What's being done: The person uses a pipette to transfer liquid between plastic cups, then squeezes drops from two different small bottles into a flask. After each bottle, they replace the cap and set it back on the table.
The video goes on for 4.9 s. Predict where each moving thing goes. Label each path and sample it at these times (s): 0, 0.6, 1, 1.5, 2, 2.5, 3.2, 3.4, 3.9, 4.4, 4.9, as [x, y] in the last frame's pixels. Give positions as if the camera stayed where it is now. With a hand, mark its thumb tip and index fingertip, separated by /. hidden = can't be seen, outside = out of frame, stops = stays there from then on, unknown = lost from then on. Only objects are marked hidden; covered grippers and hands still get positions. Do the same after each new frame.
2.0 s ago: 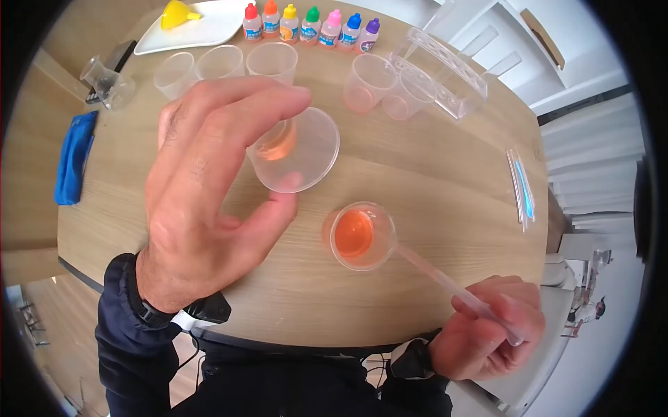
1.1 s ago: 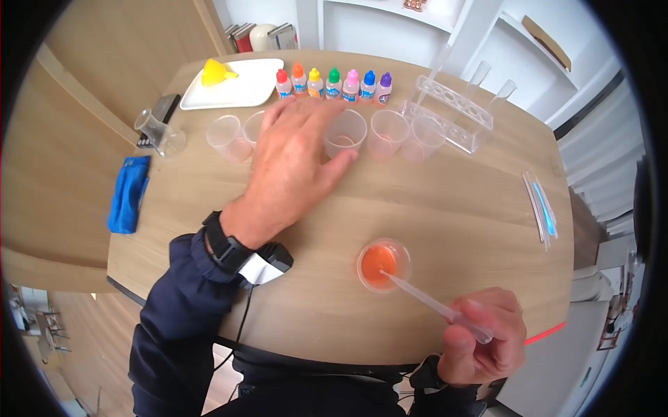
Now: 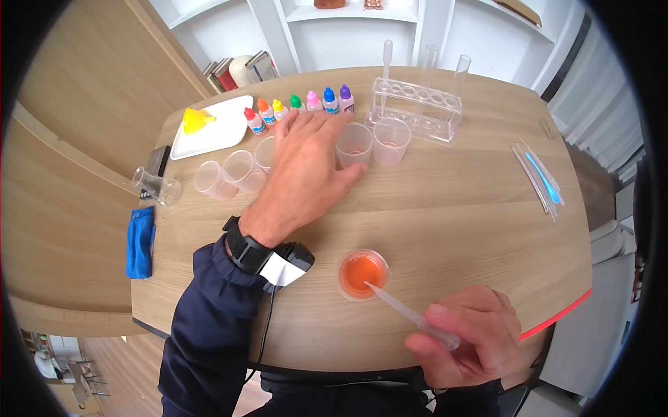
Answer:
clear plastic pipette: [411, 315] [423, 319] [420, 325] [391, 322] [387, 322] [390, 323] [408, 308] stops
clear plastic cup: [354, 146] [324, 193] [323, 251] [344, 267] [345, 267] [345, 267] [289, 215] [295, 216] [348, 159] [351, 147] [350, 147]
left hand: [354, 162]/[352, 115] [314, 218]/[322, 161] [308, 268]/[323, 228] [330, 293]/[336, 252] [333, 294]/[339, 251] [331, 290]/[337, 249] [282, 238]/[262, 171] [293, 241]/[274, 175] [350, 182]/[345, 126] [357, 165]/[351, 116] [398, 156]/[397, 108]
right hand: [394, 333]/[428, 314] [409, 349]/[450, 318] [442, 416]/[487, 349] [382, 367]/[415, 337] [371, 369]/[407, 336] [380, 377]/[413, 334] [399, 333]/[430, 320] [398, 331]/[430, 319] [397, 326]/[424, 313] [400, 327]/[422, 311] [392, 327]/[425, 315]

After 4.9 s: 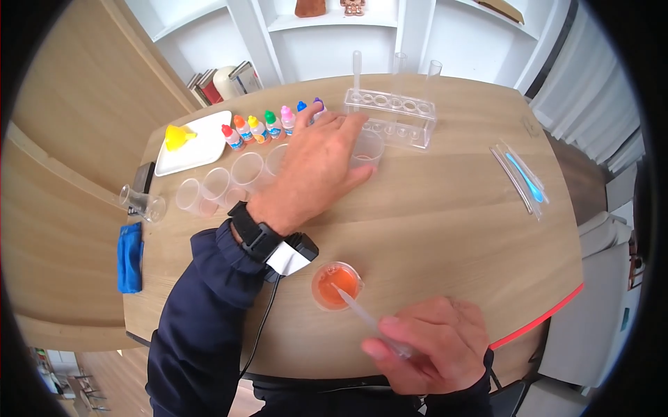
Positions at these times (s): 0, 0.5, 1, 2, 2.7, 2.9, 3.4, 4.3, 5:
clear plastic pipette: [369, 320] [375, 317] [354, 323] [347, 322] [350, 322] [351, 328] [364, 318] [376, 321] [378, 324]
clear plastic cup: [364, 152] [328, 209] [294, 261] [303, 275] [304, 274] [304, 274] [258, 236] [310, 204] [359, 154]
left hand: [370, 168]/[367, 120] [312, 235]/[305, 143] [282, 283]/[272, 236] [298, 301]/[282, 258] [299, 302]/[283, 259] [296, 298]/[284, 258] [246, 259]/[221, 199] [309, 235]/[290, 160] [364, 172]/[361, 119]
right hand: [361, 337]/[388, 327] [374, 336]/[395, 324] [369, 397]/[408, 346] [341, 358]/[364, 333] [346, 363]/[375, 331] [342, 373]/[373, 336] [374, 368]/[412, 329] [383, 338]/[407, 328] [372, 344]/[398, 328]

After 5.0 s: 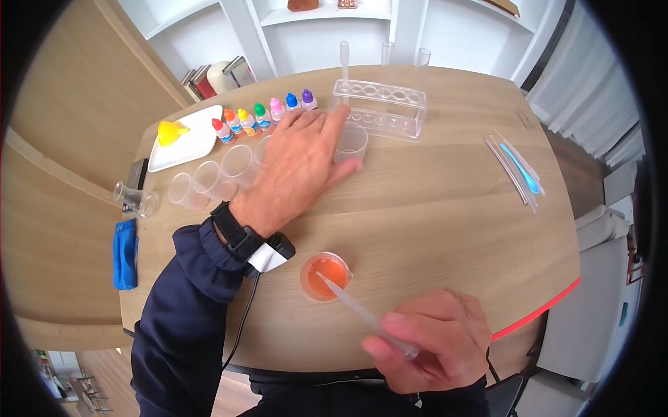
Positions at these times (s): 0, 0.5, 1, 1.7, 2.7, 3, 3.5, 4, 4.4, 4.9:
clear plastic pipette: [365, 315] [363, 312] [365, 306] [340, 336] [329, 334] [329, 334] [351, 328] [348, 311] stops
clear plastic cup: [188, 192] [188, 192] [183, 196] [264, 288] [274, 293] [273, 292] [260, 273] [246, 260] [153, 222] [188, 194]
left hand: [354, 163]/[350, 109] [185, 181]/[147, 152] [201, 208]/[185, 179] [271, 284]/[260, 250] [280, 296]/[258, 250] [279, 294]/[257, 249] [269, 279]/[238, 228] [255, 266]/[224, 214] [181, 230]/[137, 194] [203, 206]/[173, 178]
right hand: [360, 336]/[384, 319] [371, 344]/[401, 319] [388, 334]/[409, 306] outside/[395, 367] [332, 387]/[348, 349] [332, 391]/[348, 344] outside/[411, 358] [363, 364]/[391, 327] [378, 361]/[405, 315] [381, 348]/[403, 311]

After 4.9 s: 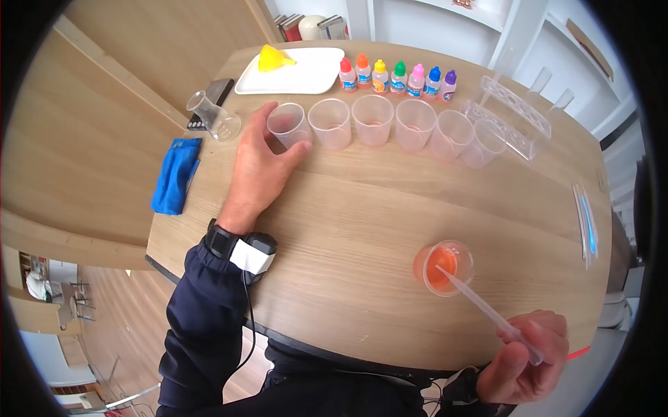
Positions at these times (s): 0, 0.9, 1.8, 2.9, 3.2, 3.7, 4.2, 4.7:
clear plastic pipette: [490, 311] [492, 310] [473, 320] [465, 314] [468, 319] [496, 309] stops
clear plastic cup: [331, 124] [318, 123] [421, 262] [423, 263] [421, 263] [363, 177] [329, 140] [328, 119]
left hand: [304, 145]/[273, 104] [322, 145]/[304, 64] [405, 265]/[464, 227] [405, 269]/[466, 226] [400, 267]/[460, 220] [354, 201]/[359, 121] [335, 165]/[328, 107] [337, 135]/[322, 92]
right hand: [512, 352]/[531, 320] [507, 348]/[526, 320] [452, 376]/[501, 333] [439, 360]/[489, 326] [444, 371]/[496, 330] [516, 351]/[532, 321] [522, 351]/[538, 320] [506, 343]/[529, 320]

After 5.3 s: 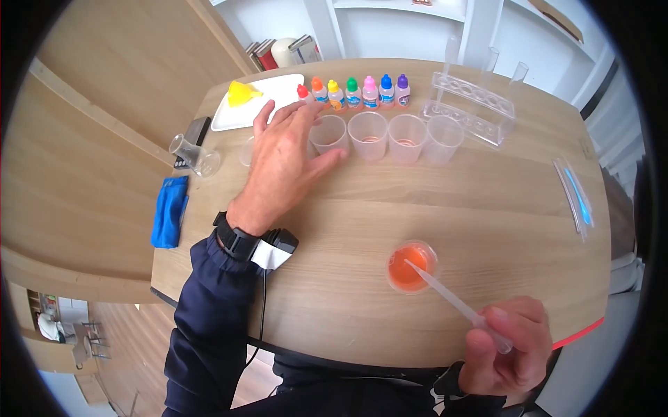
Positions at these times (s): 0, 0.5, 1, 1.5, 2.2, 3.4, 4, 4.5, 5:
clear plastic pipette: [458, 304] [468, 312] [435, 322] [432, 317] [432, 321] [463, 304] [463, 306] [463, 308] [477, 323]
clear plastic cup: [330, 138] [327, 196] [384, 256] [386, 260] [385, 258] [328, 160] [335, 147] stops
clear plastic cup: [368, 136] [368, 136] [368, 136] [368, 136] [368, 136] [368, 136] [368, 136] [365, 134] [367, 222]
left hand: [337, 154]/[324, 103] [323, 217]/[316, 143] [368, 279]/[397, 226] [376, 285]/[399, 238] [372, 282]/[395, 235] [333, 177]/[320, 123] [352, 158]/[334, 100] [369, 149]/[365, 95] [356, 243]/[372, 179]
right hand: [465, 332]/[493, 312] [485, 365]/[515, 325] [420, 384]/[465, 343] [414, 370]/[456, 338] [415, 373]/[462, 330] [470, 337]/[495, 315] [462, 336]/[491, 318] [461, 335]/[493, 318] [493, 405]/[535, 348]

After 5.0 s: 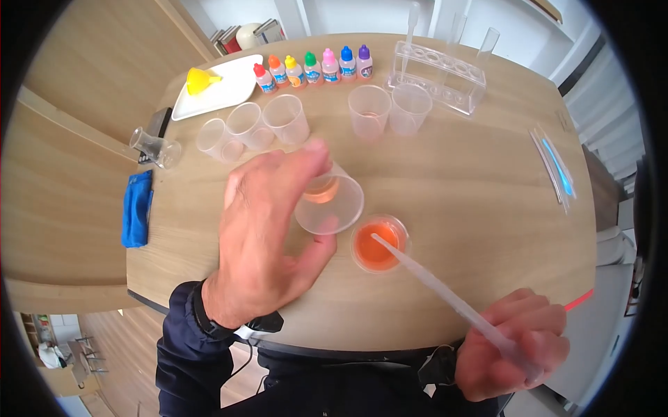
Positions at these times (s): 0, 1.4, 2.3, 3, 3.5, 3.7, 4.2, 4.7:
clear plastic pipette: [457, 304] [412, 298] [424, 307] [433, 284] [438, 286] [439, 287] [446, 287] [448, 287]
clear plastic cup: [327, 198] [361, 230] [353, 224] [300, 172] [319, 130] [329, 112] [344, 112] [344, 112]
left hand: [316, 221]/[320, 146] [352, 259]/[370, 218] [335, 250]/[361, 192] [291, 196]/[278, 116] [320, 157]/[307, 86] [330, 134]/[314, 72] [359, 128]/[357, 64] [365, 139]/[368, 54]
right hand: [484, 397]/[528, 331] [391, 345]/[440, 313] [415, 371]/[471, 319] [428, 323]/[460, 309] [437, 315]/[475, 293] [437, 317]/[476, 290] [436, 320]/[480, 292] [441, 321]/[483, 294]

